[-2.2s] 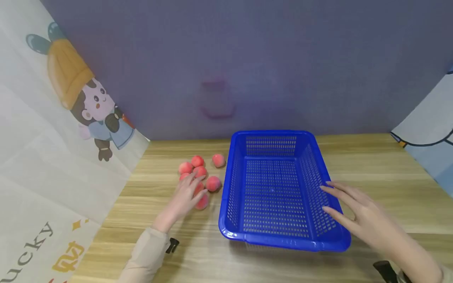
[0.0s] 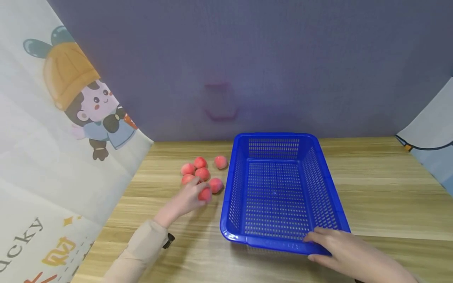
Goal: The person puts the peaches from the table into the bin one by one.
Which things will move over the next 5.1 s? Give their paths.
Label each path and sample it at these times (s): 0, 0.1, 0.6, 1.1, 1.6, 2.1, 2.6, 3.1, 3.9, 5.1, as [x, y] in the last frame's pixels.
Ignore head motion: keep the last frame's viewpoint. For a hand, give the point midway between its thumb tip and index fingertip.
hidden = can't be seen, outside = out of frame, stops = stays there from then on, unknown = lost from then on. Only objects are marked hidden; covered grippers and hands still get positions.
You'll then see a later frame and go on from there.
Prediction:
pink peach: [205, 195] [205, 191] [214, 175] [230, 158] [265, 148] [292, 148] [296, 161] [295, 164] [290, 177] [291, 179]
left hand: [209, 195] [210, 191] [219, 175] [236, 159] [272, 148] [299, 148] [305, 160] [303, 165] [301, 175] [302, 171]
right hand: [310, 254] [311, 255] [312, 255] [313, 255] [314, 255] [314, 254] [309, 269] [307, 270] outside outside

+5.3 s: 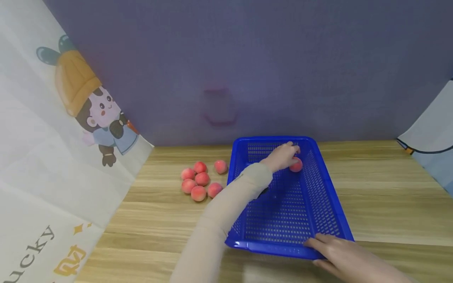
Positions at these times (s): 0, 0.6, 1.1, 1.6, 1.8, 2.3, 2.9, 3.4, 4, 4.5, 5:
left hand: [302, 157] [304, 162] [299, 170] [274, 171] [261, 171] [232, 179] [215, 187] [208, 188] [205, 191] stops

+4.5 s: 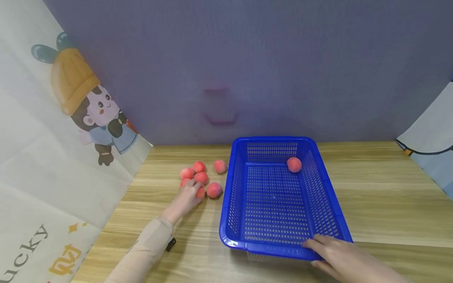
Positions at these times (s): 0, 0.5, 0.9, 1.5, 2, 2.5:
pink peach: [199, 193] [200, 192] [201, 189] [208, 176] [224, 166] [246, 160]
left hand: [203, 193] [204, 191] [205, 187] [212, 175] [229, 167] [251, 160]

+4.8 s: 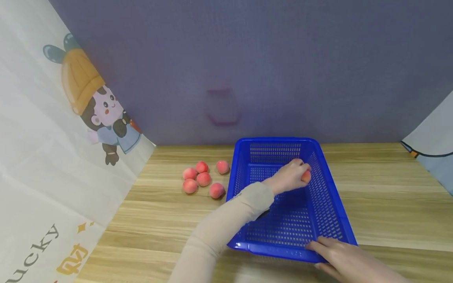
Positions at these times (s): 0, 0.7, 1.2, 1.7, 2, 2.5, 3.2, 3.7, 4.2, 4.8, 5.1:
pink peach: [305, 175] [303, 180] [304, 182] [303, 183] [304, 183] [303, 184] [294, 204] stops
left hand: [311, 177] [309, 181] [310, 183] [310, 184] [311, 184] [313, 184] [312, 183] [290, 199] [258, 194] [227, 178] [214, 177]
right hand: [316, 262] [316, 261] [315, 261] [314, 261] [314, 262] [314, 261] [312, 266] outside outside stops

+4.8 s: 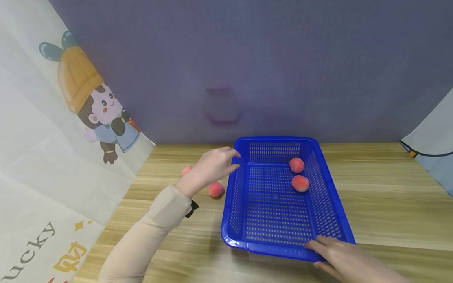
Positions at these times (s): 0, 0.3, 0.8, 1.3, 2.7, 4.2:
pink peach: [216, 189] [216, 189] [216, 189] [217, 189] [216, 187] [233, 156]
left hand: [242, 162] [228, 163] [222, 177] [222, 185] [222, 189] [240, 157]

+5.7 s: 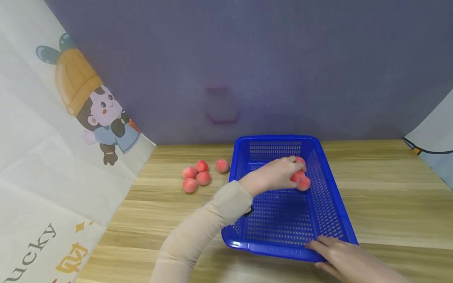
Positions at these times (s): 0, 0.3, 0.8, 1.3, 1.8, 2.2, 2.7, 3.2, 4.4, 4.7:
pink peach: [297, 176] [304, 182] [309, 190] [311, 197] [311, 200] [311, 204] [310, 205] [311, 206] [306, 207] [306, 207]
left hand: [305, 180] [311, 185] [316, 195] [318, 203] [319, 206] [318, 209] [318, 211] [318, 213] [325, 205] [323, 194]

